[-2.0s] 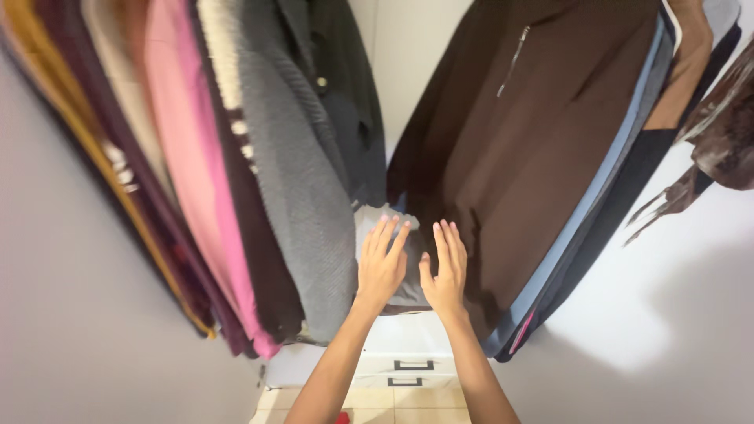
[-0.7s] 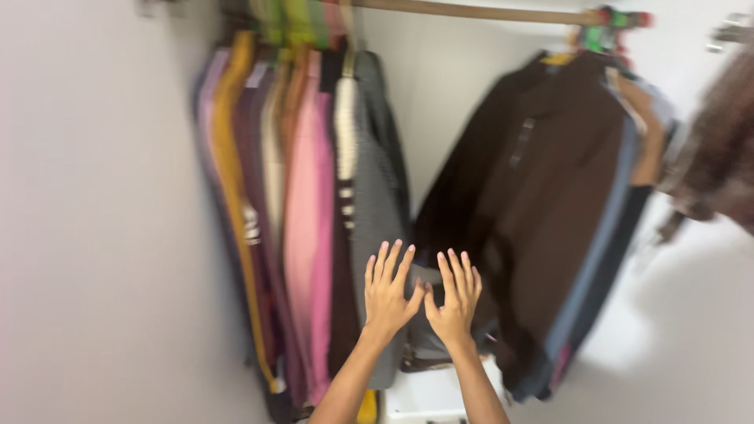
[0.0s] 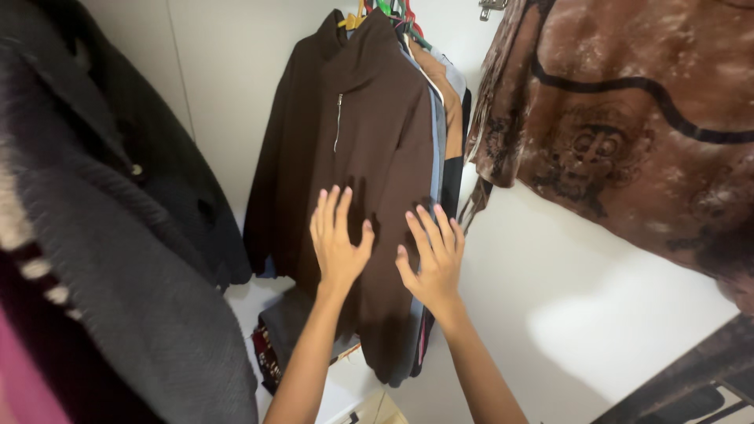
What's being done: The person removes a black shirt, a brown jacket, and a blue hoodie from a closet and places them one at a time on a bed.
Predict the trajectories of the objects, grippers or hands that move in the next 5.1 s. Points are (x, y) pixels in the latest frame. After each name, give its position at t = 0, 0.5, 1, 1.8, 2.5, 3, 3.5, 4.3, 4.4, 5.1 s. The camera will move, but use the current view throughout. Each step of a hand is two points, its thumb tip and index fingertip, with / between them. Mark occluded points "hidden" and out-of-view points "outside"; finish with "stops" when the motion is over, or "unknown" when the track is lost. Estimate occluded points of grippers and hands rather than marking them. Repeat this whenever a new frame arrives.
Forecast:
brown zip jacket on yellow hanger: (353, 188) (353, 188) (353, 108) (340, 94) (322, 249) (354, 354) outside outside outside outside
left hand: (365, 224)/(348, 191) (346, 103)/(333, 78) (351, 47)/(348, 39) (326, 40)/(330, 54) (273, 189)/(277, 202) (313, 305)/(306, 294) (436, 398)/(424, 387) outside outside outside
right hand: (404, 247)/(410, 215) (421, 153)/(435, 117) (436, 98)/(444, 73) (417, 59)/(417, 41) (354, 216)/(372, 217) (433, 345)/(452, 360) outside outside outside outside

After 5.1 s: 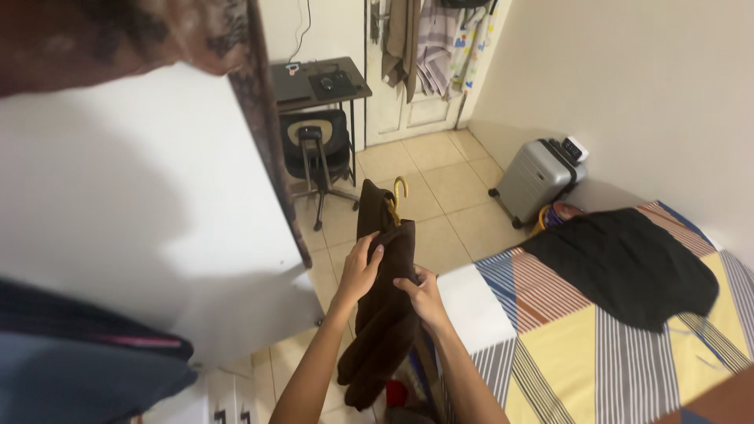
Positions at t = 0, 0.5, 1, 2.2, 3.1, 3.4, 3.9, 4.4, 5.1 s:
brown zip jacket on yellow hanger: (383, 300) (404, 193) (427, 162) (460, 133) (511, 104) (530, 104) (540, 102) (545, 106) (588, 144)
left hand: (381, 246)/(377, 232) (410, 147)/(406, 139) (436, 113)/(436, 111) (473, 97)/(477, 96) (534, 64)/(542, 57) (551, 70)/(566, 60) (579, 82)/(585, 79) (590, 92)/(599, 91) (650, 131)/(664, 128)
right hand: (396, 281)/(391, 272) (410, 175)/(409, 172) (425, 141)/(425, 142) (463, 105)/(465, 104) (518, 84)/(519, 84) (530, 88)/(530, 89) (539, 89)/(541, 89) (546, 106)/(534, 108) (597, 158)/(577, 160)

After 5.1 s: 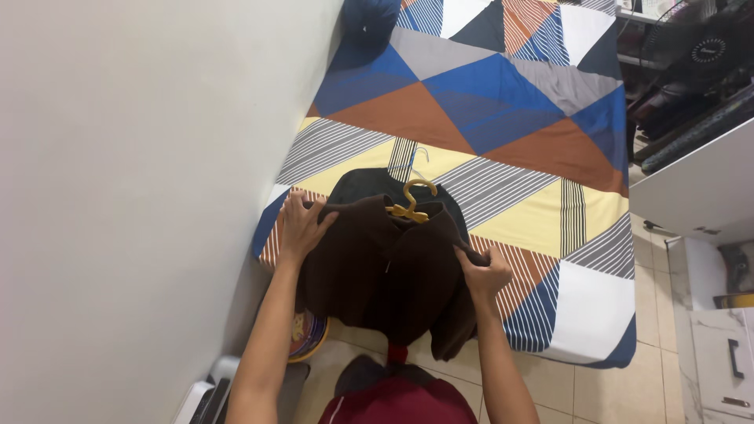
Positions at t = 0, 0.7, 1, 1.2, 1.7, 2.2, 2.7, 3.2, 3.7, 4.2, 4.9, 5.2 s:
brown zip jacket on yellow hanger: (389, 277) (383, 219) (384, 220) (383, 223) (389, 228) (389, 228) (389, 228) (389, 228) hidden hidden hidden hidden
left hand: (335, 215)/(323, 200) (362, 145)/(355, 141) (360, 156)/(354, 149) (374, 169)/(368, 155) (405, 163)/(401, 148) (488, 220)/(496, 199) (560, 355)/(584, 331) (616, 383)/(640, 365) (696, 318)/(718, 303) (752, 287)/outside outside outside
right hand: (457, 245)/(482, 265) (438, 172)/(453, 181) (411, 189)/(433, 177) (412, 190)/(433, 178) (435, 188)/(453, 180) (509, 252)/(530, 249) (570, 396)/(602, 402) outside (707, 357)/(742, 361) outside outside outside

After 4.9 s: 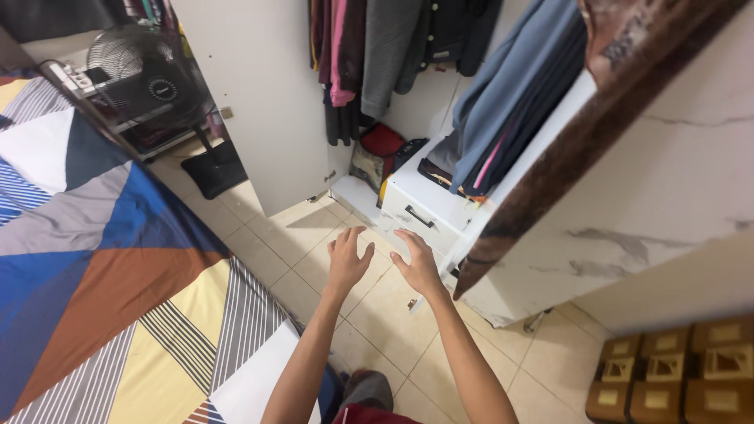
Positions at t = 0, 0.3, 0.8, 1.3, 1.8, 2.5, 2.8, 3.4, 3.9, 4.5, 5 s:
blue hoodie on red hanger: (507, 94) (507, 94) (507, 94) (507, 94) (507, 94) (507, 94) (507, 94) outside outside outside outside
left hand: (372, 247)/(364, 229) (374, 210)/(366, 194) (352, 112)/(349, 91) (343, 46)/(345, 28) (411, 10)/outside outside outside outside outside outside outside
right hand: (392, 255)/(396, 233) (389, 221)/(393, 199) (381, 123)/(389, 105) (382, 55)/(391, 41) (418, 28)/(428, 11) outside outside outside outside outside outside

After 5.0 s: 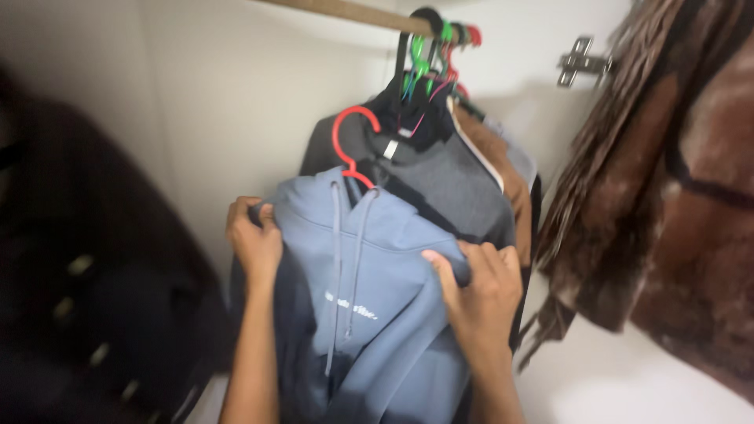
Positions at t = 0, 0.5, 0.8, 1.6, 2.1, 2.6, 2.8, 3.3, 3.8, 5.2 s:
blue hoodie on red hanger: (359, 318) outside outside hidden outside outside outside outside outside outside
left hand: (267, 205)/(257, 203) outside unknown
right hand: (427, 255)/(454, 232) outside outside outside outside outside outside outside unknown

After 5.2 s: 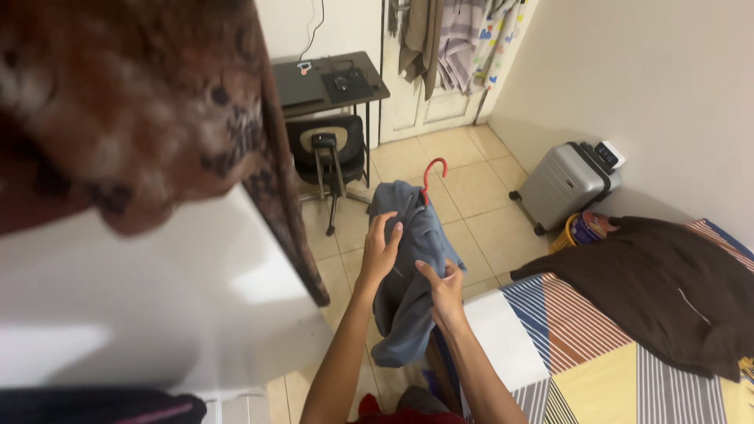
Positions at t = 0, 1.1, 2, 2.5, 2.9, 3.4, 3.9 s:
blue hoodie on red hanger: (415, 271) (476, 119) (478, 93) (550, 76) (584, 78) (603, 76) (626, 77)
left hand: (399, 224)/(395, 214) (466, 87)/(464, 83) (490, 70)/(489, 64) (566, 43)/(556, 39) (596, 47)/(587, 45) (634, 54)/(632, 58) (667, 65)/(669, 67)
right hand: (418, 263)/(419, 256) (468, 126)/(471, 125) (504, 94)/(509, 101) (588, 102)/(579, 112) (604, 114)/(589, 123) (605, 100)/(589, 105) (609, 92)/(590, 100)

